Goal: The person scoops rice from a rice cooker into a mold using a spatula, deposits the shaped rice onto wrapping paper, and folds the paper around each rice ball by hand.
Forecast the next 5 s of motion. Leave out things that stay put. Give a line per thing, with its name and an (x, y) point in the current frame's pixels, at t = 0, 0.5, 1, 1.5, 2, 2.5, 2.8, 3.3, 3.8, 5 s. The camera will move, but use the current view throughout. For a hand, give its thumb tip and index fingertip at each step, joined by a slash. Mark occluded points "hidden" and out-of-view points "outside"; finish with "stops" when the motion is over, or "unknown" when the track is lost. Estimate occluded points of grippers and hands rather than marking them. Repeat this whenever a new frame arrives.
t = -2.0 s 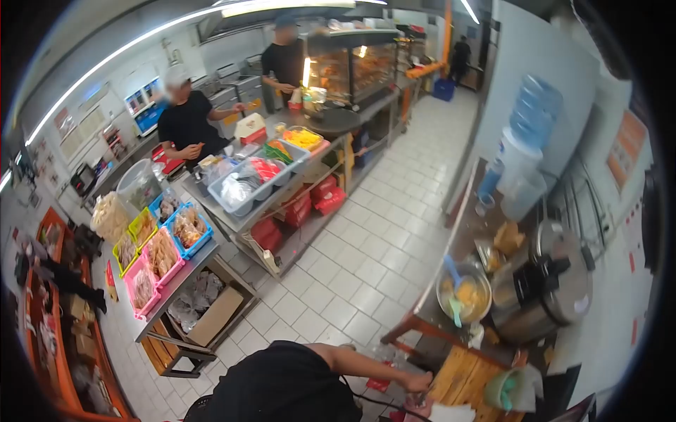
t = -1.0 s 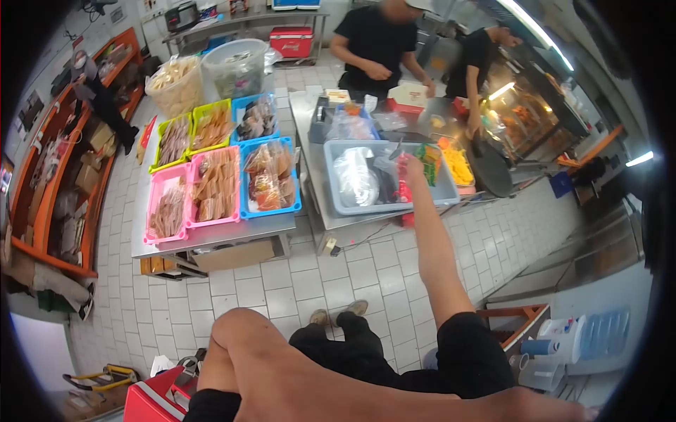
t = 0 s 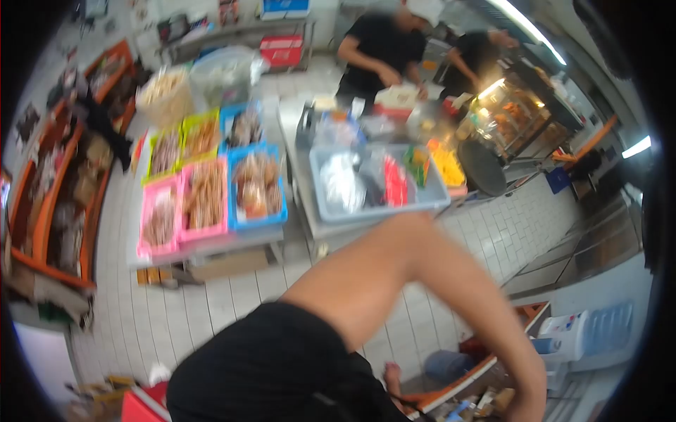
right hand: (385, 366)/(383, 366) outside/(378, 417) outside outside outside outside outside outside outside outside

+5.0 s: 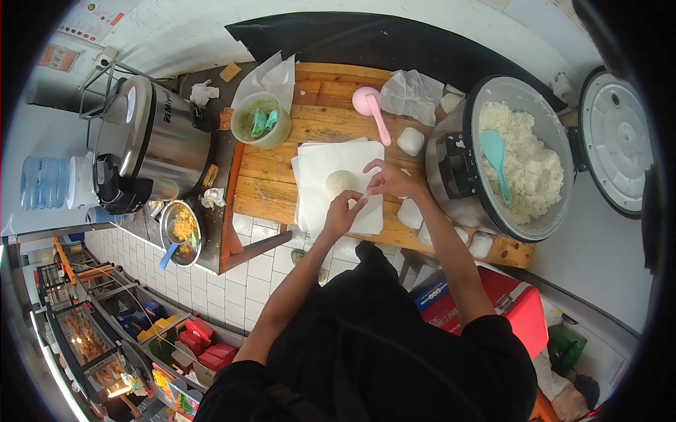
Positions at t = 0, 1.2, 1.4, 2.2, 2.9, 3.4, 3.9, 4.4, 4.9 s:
white wrapping paper sheet: (339, 186) (332, 199) (329, 199) (337, 197) (334, 183) (339, 188) (335, 183) (386, 248) (489, 244)
left hand: (363, 202)/(361, 196) (306, 202)/(309, 210) (305, 181)/(299, 179) (331, 197)/(332, 195) (324, 195)/(315, 183) (331, 207)/(325, 194) (327, 197)/(328, 180) (393, 252)/(399, 250) (579, 361)/(552, 349)
right hand: (370, 192)/(366, 174) (351, 207)/(335, 183) (353, 209)/(342, 180) (350, 185)/(344, 178) (347, 168)/(342, 165) (360, 183)/(355, 182) (349, 186)/(350, 176) (417, 238)/(402, 231) (508, 249)/(509, 253)

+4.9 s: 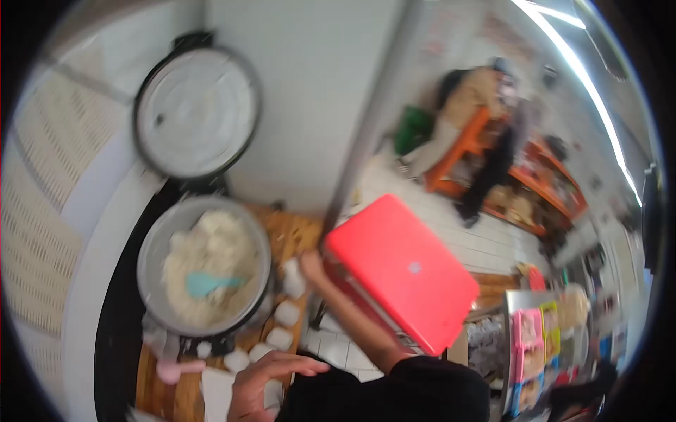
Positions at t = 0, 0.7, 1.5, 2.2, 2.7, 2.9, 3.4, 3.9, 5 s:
pink rice mold with handle: (173, 370) (173, 370) (151, 367) (174, 384) (211, 385) (204, 387) (166, 334) (185, 269) (156, 283)
teal rice spatula: (206, 283) (206, 283) (197, 283) (215, 245) (217, 280) (219, 293) (209, 273) (190, 241) (157, 241)
white wrapping paper sheet: (293, 276) (288, 266) (282, 253) hidden hidden hidden hidden hidden hidden
molded rice ball: hidden hidden hidden hidden hidden hidden hidden (169, 244) (140, 278)
left hand: (270, 415)/(308, 362) (139, 357)/(143, 359) (173, 343)/(165, 342) (187, 386)/(174, 384) (223, 397)/(190, 378) (216, 402)/(174, 377) (156, 339)/(131, 314) (179, 262)/(163, 255) (163, 286)/(120, 274)
right hand: (298, 255)/(302, 253) (260, 196)/(263, 188) (224, 291)/(222, 288) (228, 245)/(230, 236) (229, 270)/(230, 264) (227, 287)/(228, 279) (201, 265)/(212, 265) (211, 237)/(208, 231) (173, 226)/(181, 235)

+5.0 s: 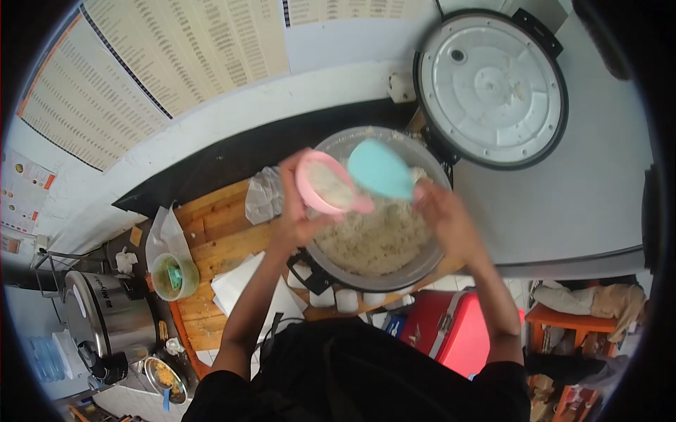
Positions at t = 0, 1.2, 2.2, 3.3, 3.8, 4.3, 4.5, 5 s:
pink rice mold with handle: (326, 185) (294, 202) (242, 274) (308, 219) (318, 213) (317, 206) (322, 203) (321, 191)
teal rice spatula: (382, 172) (316, 193) (325, 230) (321, 220) (329, 205) (365, 196) (338, 217) (360, 213)
molded rice ball: (330, 185) (296, 212) (239, 270) hidden hidden (319, 210) (332, 196) (325, 201)
left hand: (347, 219)/(310, 154) (320, 221)/(264, 198) (200, 286)/(235, 248) (305, 264)/(285, 193) (270, 238)/(295, 193) (321, 262)/(286, 190) (338, 253)/(302, 204) (352, 224)/(308, 212)
right hand: (420, 190)/(412, 198) (350, 210)/(357, 240) (333, 232)/(349, 230) (340, 256)/(340, 273) (351, 247)/(354, 243) (394, 246)/(397, 264) (367, 263)/(360, 263) (404, 257)/(399, 278)

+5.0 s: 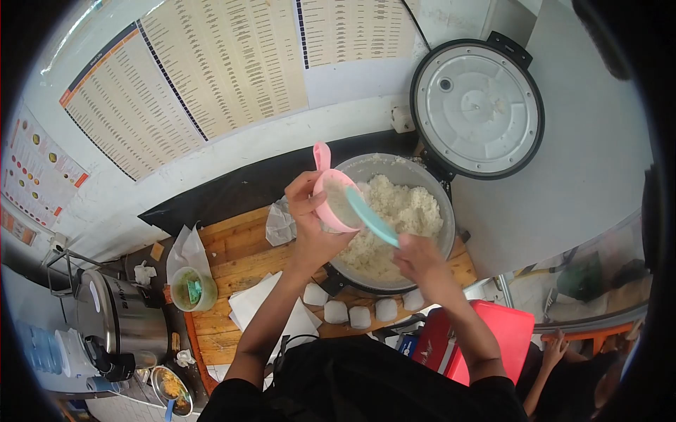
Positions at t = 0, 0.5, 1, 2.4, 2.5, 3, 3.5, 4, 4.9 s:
pink rice mold with handle: (336, 198) (334, 205) (340, 226) (277, 259) (270, 243) (284, 226) stops
teal rice spatula: (369, 215) (354, 201) (353, 218) (381, 247) stops
white wrapping paper sheet: (271, 311) (271, 311) (271, 311) (267, 317) (262, 317) (269, 315) (262, 322) (264, 323) (263, 311)
molded rice ball: (340, 203) (340, 214) hidden (255, 320) (255, 320) hidden hidden hidden hidden
left hand: (361, 214)/(328, 196) (356, 220)/(322, 204) (309, 238)/(314, 207) (263, 356)/(264, 354) (252, 349)/(255, 348) (241, 330)/(244, 333) (234, 321)/(230, 313) (249, 320)/(249, 320) (254, 326)/(246, 320)
right hand: (402, 231)/(401, 257) (382, 223)/(372, 243) (364, 241)/(364, 239) (270, 282)/(275, 270) (259, 286)/(257, 266) (279, 294)/(279, 288) (269, 333)/(253, 316) (269, 335)/(254, 317) (268, 304)/(266, 299)

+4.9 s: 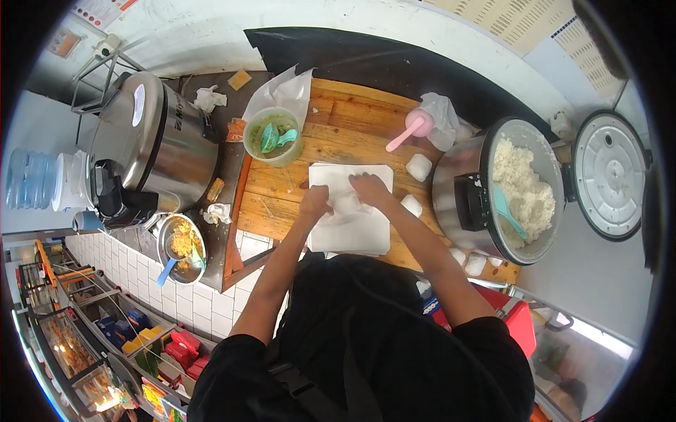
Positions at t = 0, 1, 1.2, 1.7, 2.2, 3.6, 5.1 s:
pink rice mold with handle: (416, 124) (416, 124) (416, 124) (416, 124) (416, 124) (429, 136) (546, 147)
teal rice spatula: (505, 208) (505, 208) (505, 208) (505, 208) (505, 208) (498, 190) (501, 219)
white wrapping paper sheet: (342, 197) (347, 203) (355, 212) (459, 261) (506, 270) hidden hidden
left hand: (330, 210)/(325, 200) (331, 206)/(334, 194) (341, 215)/(347, 203) (446, 259)/(455, 255) (396, 144)/(382, 127) (415, 155)/(412, 128) (532, 145)/(520, 123)
right hand: (359, 193)/(358, 188) (358, 206)/(358, 204) (365, 200)/(361, 199) (456, 248)/(447, 241) (513, 267)/(511, 276) (503, 199)/(505, 202) (512, 218)/(513, 218)

